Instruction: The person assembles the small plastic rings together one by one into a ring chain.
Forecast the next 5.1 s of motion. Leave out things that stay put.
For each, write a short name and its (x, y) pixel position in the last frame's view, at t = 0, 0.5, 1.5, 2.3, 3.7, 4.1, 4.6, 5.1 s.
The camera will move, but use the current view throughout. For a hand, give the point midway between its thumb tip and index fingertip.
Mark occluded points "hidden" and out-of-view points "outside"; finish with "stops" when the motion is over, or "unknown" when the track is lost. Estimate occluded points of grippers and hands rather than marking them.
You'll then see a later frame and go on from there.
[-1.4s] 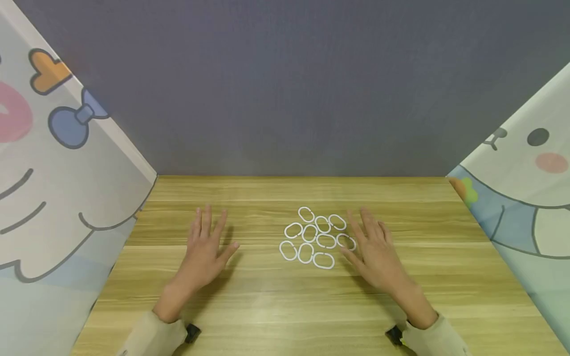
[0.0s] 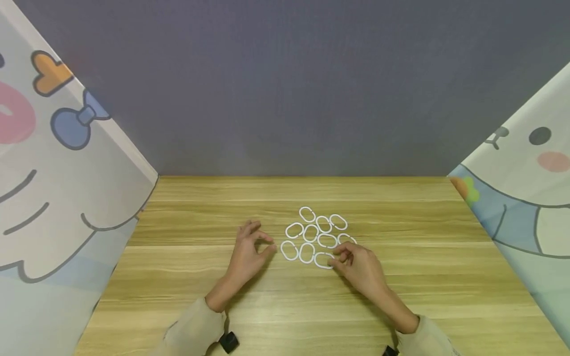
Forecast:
white plastic ring: (324, 260) (325, 259) (327, 265) (326, 268) (304, 257) (304, 256) (303, 254) (305, 247)
left hand: (272, 251) (280, 253) (278, 254) (279, 241) (284, 245) (286, 246) (287, 247) (288, 250)
right hand: (333, 264) (332, 265) (334, 263) (331, 263) (309, 254) (309, 254) (309, 252) (311, 247)

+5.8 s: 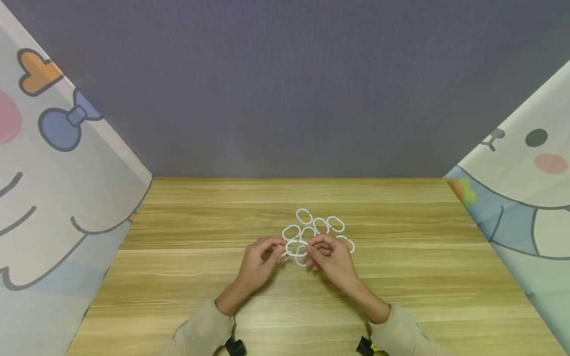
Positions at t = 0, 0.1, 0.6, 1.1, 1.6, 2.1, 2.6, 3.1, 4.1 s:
white plastic ring: (297, 248) (297, 249) (295, 251) (297, 254) (302, 254) (295, 262) (290, 267) (288, 263) (283, 257)
left hand: (284, 251) (284, 253) (283, 255) (287, 259) (293, 261) (286, 270) (280, 275) (277, 270) (273, 265)
right hand: (306, 253) (306, 254) (305, 254) (305, 256) (311, 257) (304, 266) (298, 271) (298, 268) (306, 260)

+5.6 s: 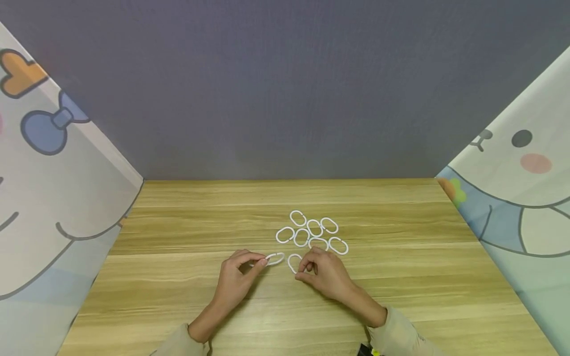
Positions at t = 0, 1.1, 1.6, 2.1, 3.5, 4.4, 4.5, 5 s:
white plastic ring: (296, 264) (303, 255) (301, 254) (295, 255) (297, 264) (293, 265) stops
right hand: (297, 281) (313, 268) (310, 268) (304, 268) (303, 263) (298, 275) stops

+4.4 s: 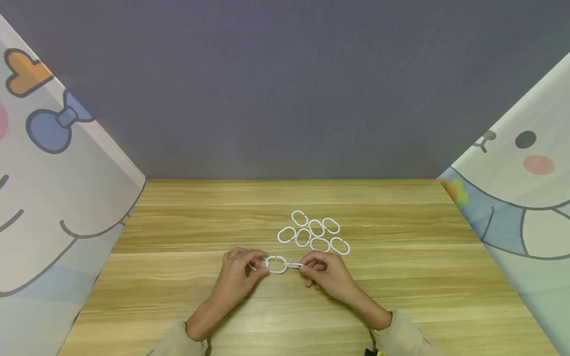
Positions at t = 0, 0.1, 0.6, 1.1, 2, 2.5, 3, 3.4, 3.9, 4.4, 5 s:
left hand: (266, 271) (265, 270) (264, 270) (273, 270) (278, 276) (277, 275) (274, 272) stops
right hand: (299, 274) (300, 274) (299, 274) (298, 275) (296, 278) (297, 277) (305, 272) (319, 267) (336, 256) (340, 256) (341, 257)

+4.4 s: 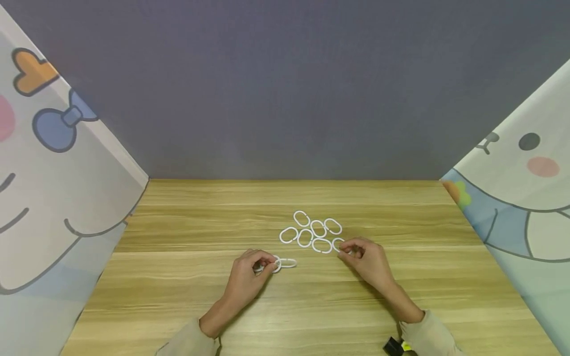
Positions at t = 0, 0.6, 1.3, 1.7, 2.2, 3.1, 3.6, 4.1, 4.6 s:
white plastic ring: (342, 246) (343, 247) (344, 243) (342, 246) (331, 253) (307, 256) (296, 258) stops
right hand: (342, 257) (343, 258) (351, 239) (346, 242) (336, 250) (310, 254) (299, 256) (298, 259) (298, 262)

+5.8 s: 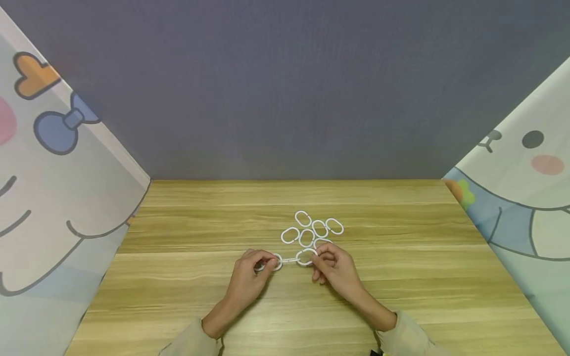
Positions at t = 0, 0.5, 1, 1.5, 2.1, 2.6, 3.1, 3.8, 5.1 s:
white plastic ring: (306, 257) (303, 261) (301, 263) (300, 264) stops
left hand: (276, 266) (270, 264) (280, 269) (286, 273) stops
right hand: (312, 263) (308, 269) (307, 271) (306, 273) (303, 278) (310, 270) (322, 253) (326, 250) (326, 256)

